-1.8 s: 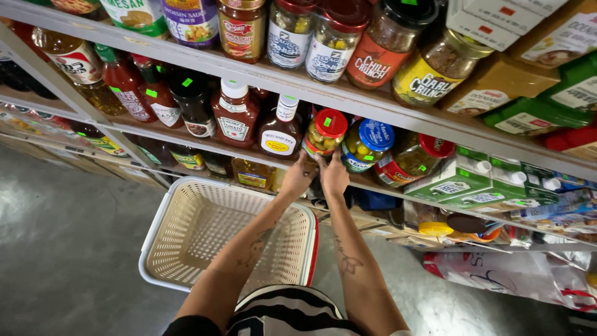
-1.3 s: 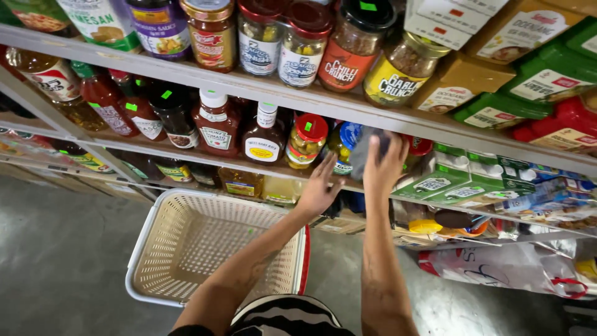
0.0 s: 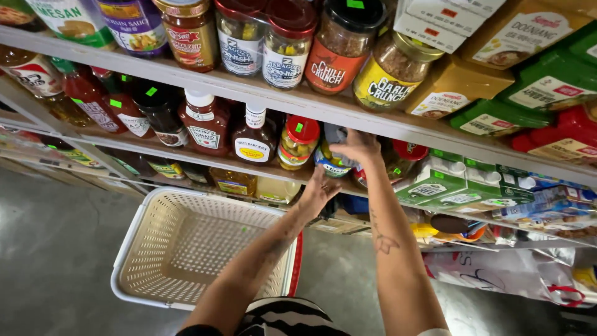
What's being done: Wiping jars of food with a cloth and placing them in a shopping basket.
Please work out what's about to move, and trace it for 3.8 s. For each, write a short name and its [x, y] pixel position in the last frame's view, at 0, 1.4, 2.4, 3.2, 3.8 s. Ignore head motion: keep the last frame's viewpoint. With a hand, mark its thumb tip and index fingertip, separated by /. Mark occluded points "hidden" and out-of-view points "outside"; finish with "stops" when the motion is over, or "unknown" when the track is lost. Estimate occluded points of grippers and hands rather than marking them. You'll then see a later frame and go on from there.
pickle jar with blue lid: [335, 157] [238, 257] [237, 258] [244, 269] [250, 277]
gray cloth: [338, 140] [242, 245] [247, 271] [331, 135] [329, 156]
left hand: [322, 167]/[327, 166] [230, 251]/[245, 249] [248, 254]/[256, 254] [316, 118]/[328, 120] [322, 152]/[332, 146]
right hand: [328, 149]/[346, 117] [237, 268]/[236, 240] [244, 264]/[245, 248] [336, 99]/[341, 94] [329, 157]/[350, 126]

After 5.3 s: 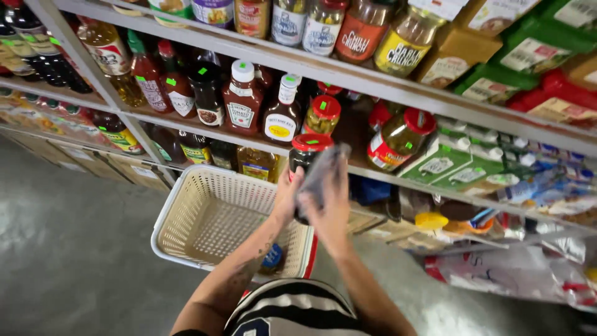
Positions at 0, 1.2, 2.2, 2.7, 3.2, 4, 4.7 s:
black olive jar with red lid: [306, 173] [311, 178] [314, 180] [316, 171] [298, 153] [300, 164] [302, 172]
gray cloth: [322, 175] [339, 154] [342, 168] [340, 207] [325, 155] [329, 192] [319, 132]
left hand: [301, 169]/[306, 159] [299, 161]/[304, 157] [308, 161]/[315, 162] [295, 161]/[307, 150] [303, 156]/[293, 135] [287, 160]/[291, 139] [291, 160]/[301, 149]
right hand: [315, 182]/[339, 153] [326, 161]/[334, 148] [338, 179]/[346, 158] [348, 180]/[326, 177] [335, 159]/[346, 134] [330, 169]/[312, 163] [311, 146]/[326, 117]

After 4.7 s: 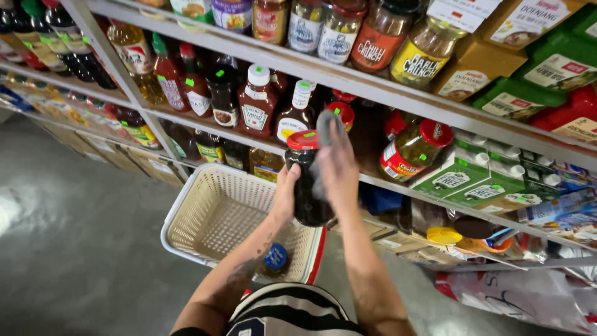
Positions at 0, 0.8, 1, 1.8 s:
black olive jar with red lid: [307, 179] [305, 169] [316, 156] [295, 178]
gray cloth: [325, 140] [338, 201] [343, 189] [315, 165]
left hand: [296, 166]/[307, 156] [276, 162]/[305, 151] [299, 161]/[281, 124] [294, 167]/[299, 153]
right hand: [317, 154]/[332, 126] [339, 178]/[314, 172] [350, 177]/[335, 157] [305, 177]/[328, 152]

